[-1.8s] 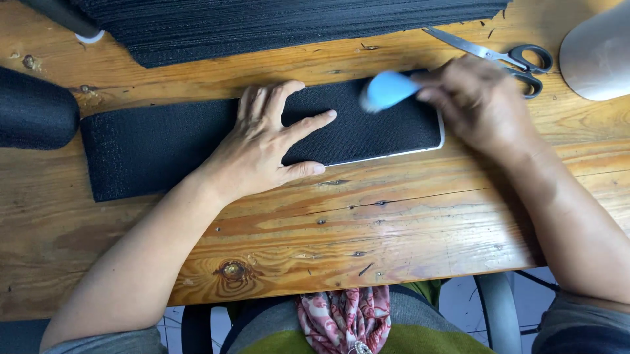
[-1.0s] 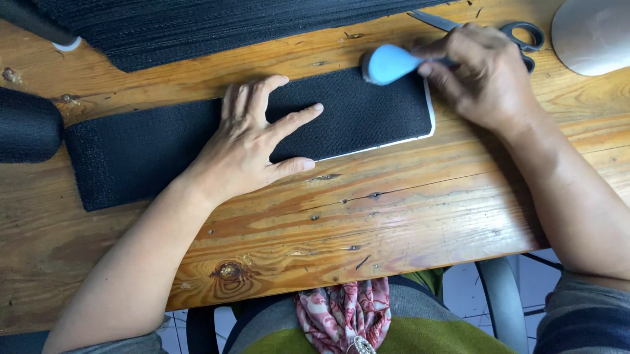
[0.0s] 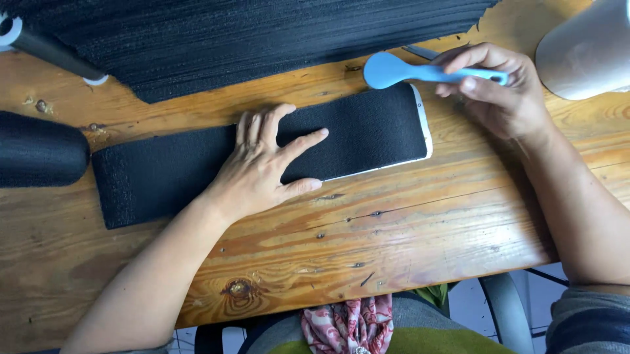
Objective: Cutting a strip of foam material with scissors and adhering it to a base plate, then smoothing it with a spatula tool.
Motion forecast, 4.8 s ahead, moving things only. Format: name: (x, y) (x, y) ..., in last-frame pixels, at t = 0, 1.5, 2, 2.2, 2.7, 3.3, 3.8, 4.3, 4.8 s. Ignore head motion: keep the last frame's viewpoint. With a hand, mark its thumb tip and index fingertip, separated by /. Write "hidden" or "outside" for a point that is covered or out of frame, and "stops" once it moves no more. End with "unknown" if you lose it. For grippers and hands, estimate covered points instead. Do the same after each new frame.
light blue plastic brush: (428, 73) (488, 102) (478, 122) (478, 121) (475, 121) (439, 112) (440, 78) (418, 99) (415, 120)
left hand: (319, 181)/(324, 131) (319, 179)/(325, 131) (319, 183)/(336, 137) (321, 183)/(337, 137) stops
right hand: (463, 86)/(451, 71) (488, 49)/(487, 97) (462, 72)/(430, 96) (463, 68)/(433, 96) (460, 69)/(431, 97) (452, 71)/(433, 106) (470, 40)/(441, 67) (442, 63)/(416, 88) (435, 91)/(415, 117)

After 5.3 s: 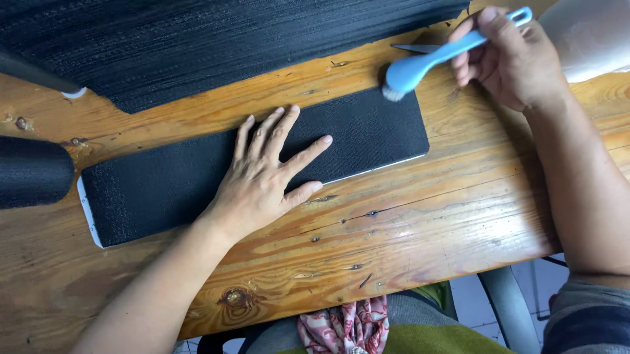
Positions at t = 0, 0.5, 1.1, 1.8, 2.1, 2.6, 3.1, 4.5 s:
light blue plastic brush: (448, 51) (408, 130) (403, 82) (450, 61) (427, 89) (371, 88) (359, 101) (343, 99)
black foam strip on white base plate: (258, 164) (258, 164) (258, 164) (258, 164) (258, 164) (263, 164) (276, 164) (284, 158)
left hand: (319, 184)/(330, 138) (320, 185)/(330, 138) (320, 185)/(329, 139) (320, 185)/(330, 140) (320, 186)/(329, 141) (329, 186)/(300, 121) (305, 196)/(290, 122) (286, 201)/(263, 138)
right hand: (483, 11)/(452, 41) (411, 99)/(400, 127) (433, 52)/(403, 74) (486, 13)/(452, 49) (450, 46)/(423, 78) (397, 53)/(369, 79) (377, 66)/(355, 92) (362, 71)/(342, 91)

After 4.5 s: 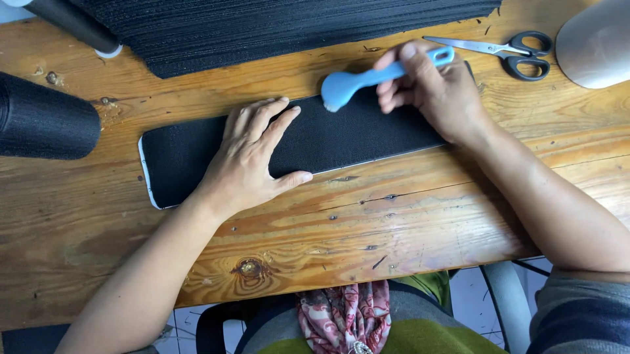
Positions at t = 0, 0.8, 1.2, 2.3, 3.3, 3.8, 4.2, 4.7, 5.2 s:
light blue plastic brush: (380, 76) (372, 88) (376, 89) (382, 84) (372, 77) (349, 90) (347, 87) (346, 139) (337, 101)
black foam strip on white base plate: (309, 136) (343, 130) (349, 129) (349, 126) (345, 133) (356, 126) (354, 124) (356, 130) (361, 130)
left hand: (311, 174)/(297, 108) (343, 174)/(320, 87) (253, 182)/(247, 114) (201, 166)/(191, 110) (262, 188)/(273, 134) (282, 184)/(286, 130) (281, 183)/(285, 130) (281, 186)/(289, 134) (283, 184)/(283, 130)
right hand: (405, 48)/(379, 68) (392, 59)/(365, 81) (397, 55)/(375, 80) (406, 50)/(384, 75) (399, 51)/(377, 66) (365, 54)/(345, 85) (369, 53)/(352, 81) (343, 109)/(339, 140) (354, 67)/(334, 94)

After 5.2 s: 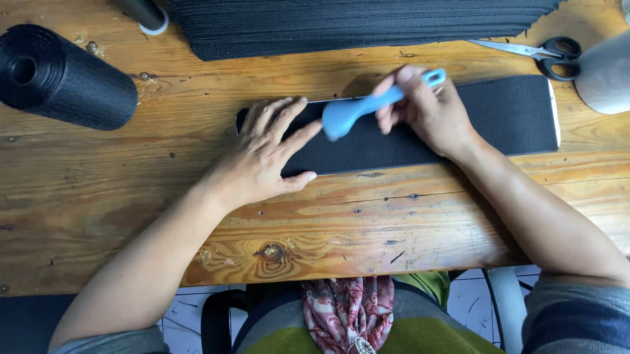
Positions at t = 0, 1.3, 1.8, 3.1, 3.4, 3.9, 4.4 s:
light blue plastic brush: (378, 101) (387, 86) (390, 82) (308, 148) (301, 149) (319, 92) (327, 139)
black foam strip on white base plate: (398, 130) (413, 125) (410, 126) (411, 126) (413, 122) stops
left hand: (313, 175)/(321, 124) (303, 181)/(316, 123) (288, 181)/(292, 113) (284, 185)/(257, 74) (291, 189)/(255, 71) (292, 186)/(251, 68) (280, 183)/(276, 113)
right hand: (400, 70)/(374, 95) (418, 68)/(388, 69) (422, 65)/(397, 64) (326, 138)/(305, 142) (319, 142)/(300, 140) (338, 93)/(319, 86) (339, 119)/(321, 131)

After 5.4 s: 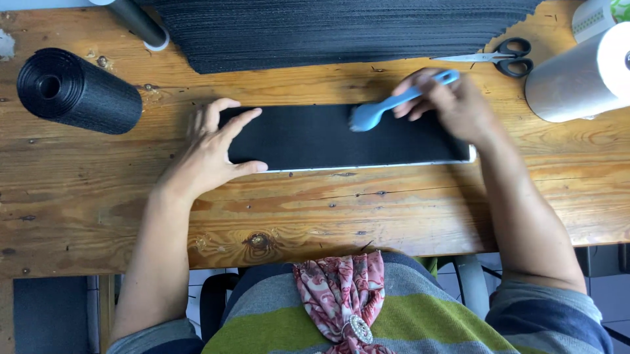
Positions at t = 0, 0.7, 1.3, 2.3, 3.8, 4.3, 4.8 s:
light blue plastic brush: (399, 99) (459, 86) (454, 95) (471, 86) (477, 75) (471, 78) (479, 80)
black foam strip on white base plate: (345, 136) (319, 138) stops
left hand: (262, 170)/(258, 113) (337, 160)/(341, 110) (336, 174)/(340, 110) (337, 171)/(339, 110) stops
right hand: (417, 79)/(398, 93) (484, 58)/(460, 77) (472, 73)/(451, 85) (497, 59)/(472, 77) (507, 47)/(482, 65) (498, 49)/(470, 72) (510, 47)/(481, 71)

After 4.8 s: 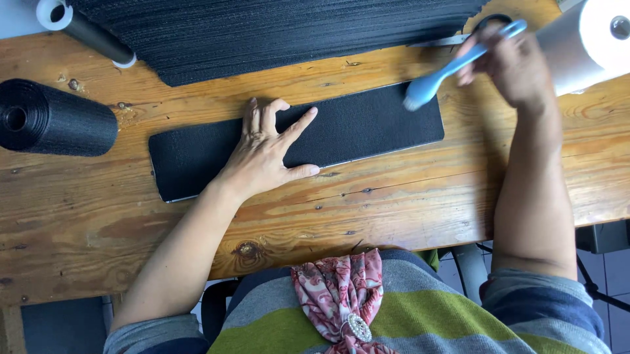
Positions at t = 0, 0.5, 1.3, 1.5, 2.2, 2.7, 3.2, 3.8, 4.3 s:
light blue plastic brush: (458, 64) (453, 55) (386, 80) (366, 124) (375, 135) (409, 92) (420, 78) (392, 81) (402, 74)
right hand: (485, 26)/(459, 55) (478, 24)/(452, 47) (408, 61)/(384, 72) (373, 106)/(361, 118) (379, 113)/(368, 134) (422, 63)/(404, 84) (441, 50)/(415, 72) (414, 64)/(389, 76) (425, 50)/(400, 69)

